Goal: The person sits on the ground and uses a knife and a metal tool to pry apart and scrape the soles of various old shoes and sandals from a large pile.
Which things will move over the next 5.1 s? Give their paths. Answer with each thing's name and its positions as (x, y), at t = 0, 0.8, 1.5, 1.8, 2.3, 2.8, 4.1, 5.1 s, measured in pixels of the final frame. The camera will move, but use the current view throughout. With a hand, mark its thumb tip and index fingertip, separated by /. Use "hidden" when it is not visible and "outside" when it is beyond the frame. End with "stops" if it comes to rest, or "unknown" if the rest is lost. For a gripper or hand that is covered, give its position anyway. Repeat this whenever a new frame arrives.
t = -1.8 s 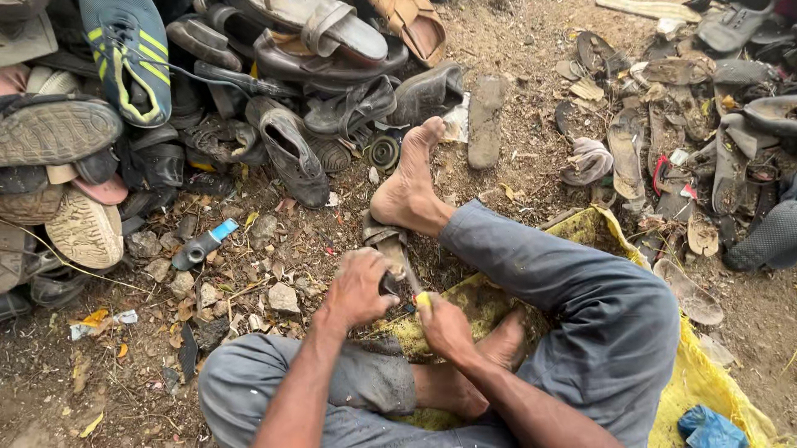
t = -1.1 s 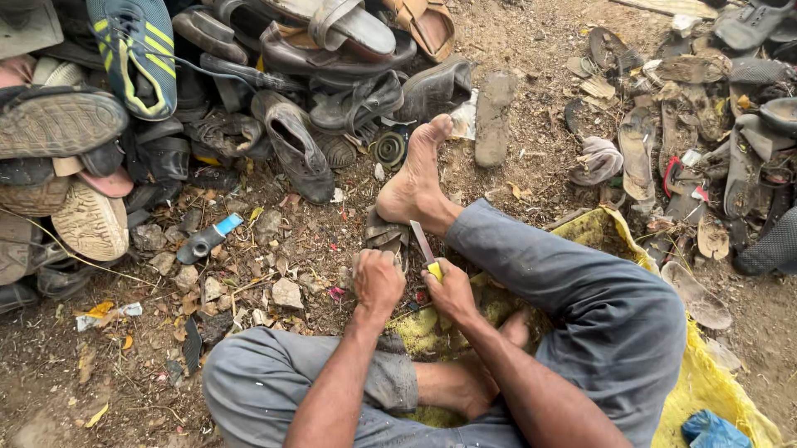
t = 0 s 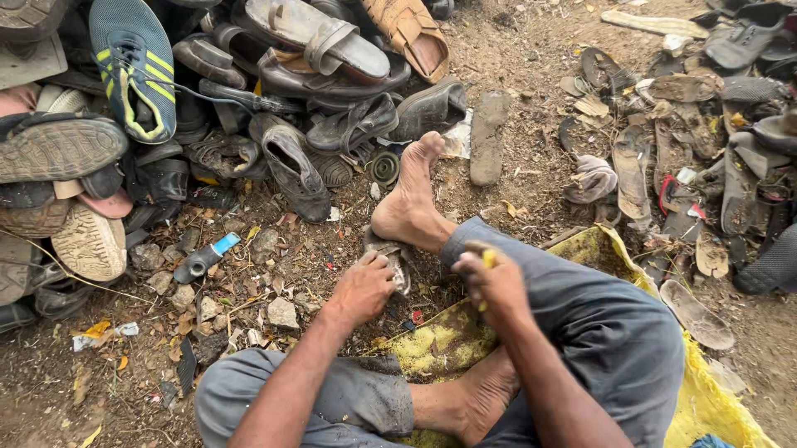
yellow-handled knife: (486, 259) (430, 275) (421, 279) (415, 272) (400, 277) (409, 287) (394, 294) (425, 291)
worn brown sandal: (390, 258) (372, 239) (373, 242) (372, 240) (370, 232) (384, 246) (367, 244) (384, 245)
left hand: (384, 286)/(383, 287) (399, 254)/(396, 259) (402, 258)/(397, 264) (400, 257)/(397, 257) (376, 235)/(379, 238) (384, 265)/(385, 263) (370, 251)/(375, 255) (401, 267)/(393, 278)
right hand: (467, 259)/(466, 247) (438, 281)/(439, 284) (428, 286)/(424, 290) (416, 276)/(414, 273) (402, 287)/(404, 284) (413, 303)/(411, 295) (399, 315)/(396, 313) (426, 312)/(424, 305)

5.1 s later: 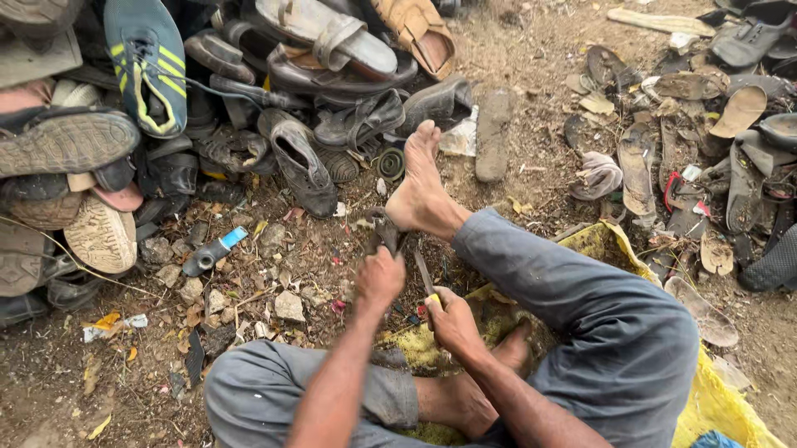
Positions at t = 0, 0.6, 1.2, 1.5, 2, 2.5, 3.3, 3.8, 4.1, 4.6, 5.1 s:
yellow-handled knife: (426, 281) (412, 266) (406, 293) (412, 299) (411, 297) (402, 308) hidden hidden hidden (404, 273) hidden
worn brown sandal: (385, 236) (383, 249) (385, 261) (388, 262) (391, 262) (386, 269) (375, 254) (382, 259) (391, 271) (401, 297) (405, 263)
left hand: (402, 258)/(394, 269) (393, 249)/(391, 259) (391, 251)/(390, 265) (393, 258)/(398, 269) (391, 260)/(395, 271) (373, 265)/(377, 265) (377, 259)/(374, 273) (369, 268)/(366, 281) (372, 280)/(367, 286) (384, 294)/(404, 315) (403, 276)/(403, 285)
right hand: (428, 302)/(426, 295) (417, 273)/(415, 273) (410, 301)/(415, 298) (413, 303)/(406, 306) (408, 299)/(406, 305) (407, 311)/(407, 306) (396, 262)/(386, 247) (398, 280)/(390, 267) (423, 304)/(410, 289) (403, 301)/(407, 281) (449, 238)/(458, 235)

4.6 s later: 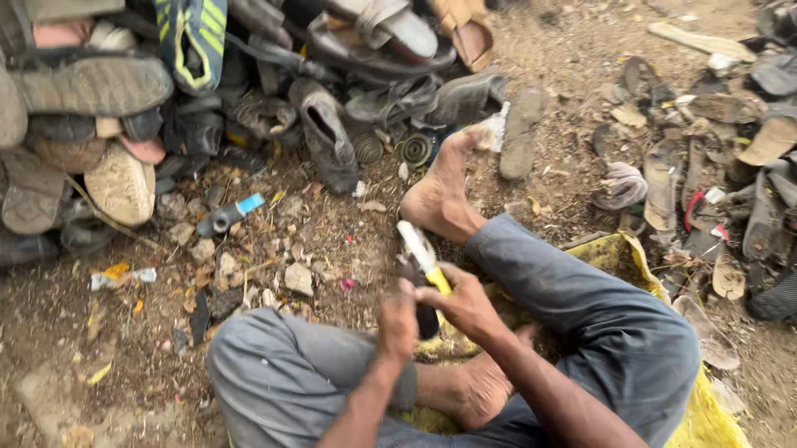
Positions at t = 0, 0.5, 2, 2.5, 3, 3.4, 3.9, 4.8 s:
yellow-handled knife: (426, 263) hidden (424, 301) (454, 264) (446, 263) (437, 266) (391, 257) (377, 265)
worn brown sandal: (417, 286) (422, 255) hidden hidden hidden hidden hidden hidden
dusty gray slip-on shoe: (324, 137) (324, 137) (312, 115) (367, 262) (370, 232) (366, 237) stops
left hand: (401, 281)/(418, 304) (419, 267)/(417, 277) (337, 139)/(315, 155) (395, 283)/(389, 289) (356, 216)/(346, 222) (355, 214)/(349, 226) (354, 257)/(355, 256) (358, 264)/(363, 265)
right hand: (421, 290)/(427, 271) (471, 236)/(480, 234) (443, 317)/(443, 313) (451, 279)/(459, 284) (448, 285)/(455, 294) (449, 289)/(444, 291) (406, 276)/(416, 280) (394, 282)/(401, 285)

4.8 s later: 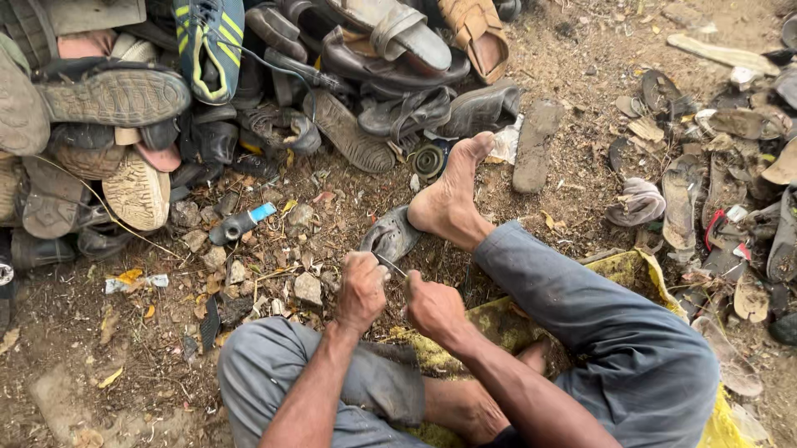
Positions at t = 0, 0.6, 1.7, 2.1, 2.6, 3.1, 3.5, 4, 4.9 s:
yellow-handled knife: (396, 269) (390, 274) (424, 308) (441, 309) (436, 332) (460, 336) (455, 286) (415, 333) (435, 286)
dusty gray slip-on shoe: (385, 241) (386, 239) (425, 256) (440, 261) (448, 266) (425, 266) (402, 276) (408, 264) (422, 256)
left hand: (377, 267)/(382, 269) (377, 262)/(376, 262) (453, 288)/(453, 285) (475, 280)/(474, 279) (466, 281)/(471, 279) (450, 302)/(449, 303) (444, 267)/(441, 264) (442, 256)/(442, 252) (426, 250)/(430, 252)
right hand: (413, 286)/(419, 289) (393, 289)/(398, 301) (418, 308)/(421, 322) (428, 328)/(422, 340) (432, 342)/(427, 356) (464, 347)/(467, 364) (457, 287)/(462, 303) (414, 335)/(427, 348) (437, 287)/(439, 304)

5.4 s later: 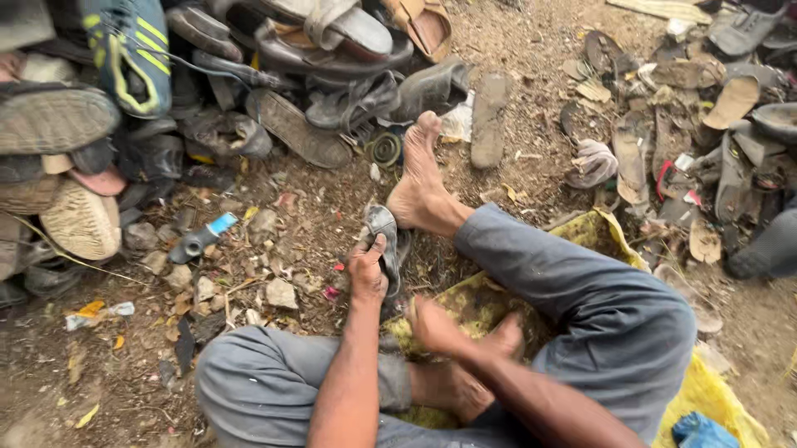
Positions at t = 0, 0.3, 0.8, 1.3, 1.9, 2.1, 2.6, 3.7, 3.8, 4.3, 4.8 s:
yellow-handled knife: (411, 311) (416, 324) (423, 288) (414, 307) (424, 345) (439, 297) (392, 251) (444, 308) (464, 305) (438, 284) (627, 188)
dusty gray slip-on shoe: (384, 249) (391, 242) (391, 254) (389, 250) (393, 269) (393, 270) (385, 267) (413, 269) (413, 269) (411, 298) (412, 260)
left hand: (384, 235)/(388, 231) (401, 247)/(396, 247) (407, 251)/(390, 251) (397, 243)/(385, 247) (379, 257)/(382, 254) (382, 270)/(376, 257) (392, 274)/(374, 280) (363, 385)/(343, 381) (351, 325)/(315, 323) (414, 308)/(416, 294) (406, 276)/(411, 283)
right hand: (407, 310)/(415, 317) (413, 329)/(418, 335) (421, 289)/(430, 301) (411, 314)/(417, 332) (428, 353)/(430, 356) (446, 317)/(448, 312) (415, 281)/(395, 251) (484, 325)/(466, 309) (482, 323)/(463, 312) (427, 325)/(430, 308) (545, 205)/(547, 207)

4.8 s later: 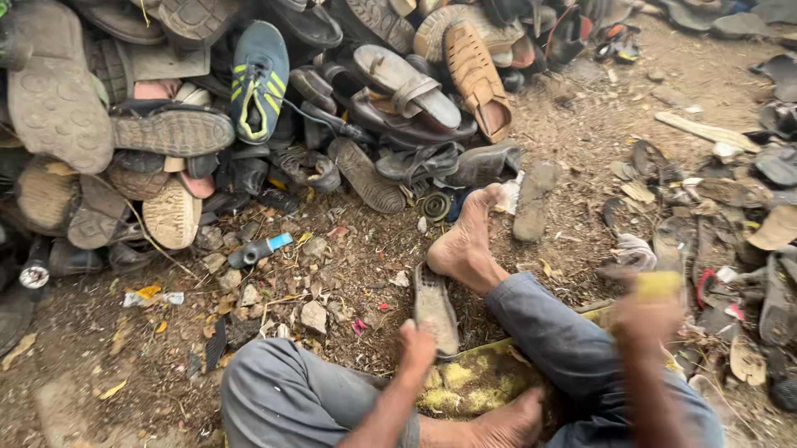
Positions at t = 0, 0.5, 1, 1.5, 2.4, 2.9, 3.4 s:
yellow-handled knife: (648, 283) (511, 292) (466, 313) (468, 306) (455, 324) stops
black strapped shoe: (417, 163) (417, 163) (422, 163) (377, 302) (412, 296) (425, 296) (433, 295)
left hand: (426, 326)/(429, 334) (270, 321)/(280, 305) (444, 171)/(449, 156) (381, 335)/(374, 322) (407, 308)/(400, 301) (440, 302)/(436, 304) (427, 305)/(427, 305)
right hand: (570, 283)/(571, 286) (501, 307)/(499, 311) (469, 328)/(476, 329) (465, 325)/(466, 327) (463, 340)/(465, 339) (462, 332)/(465, 333) (458, 330)/(461, 330)

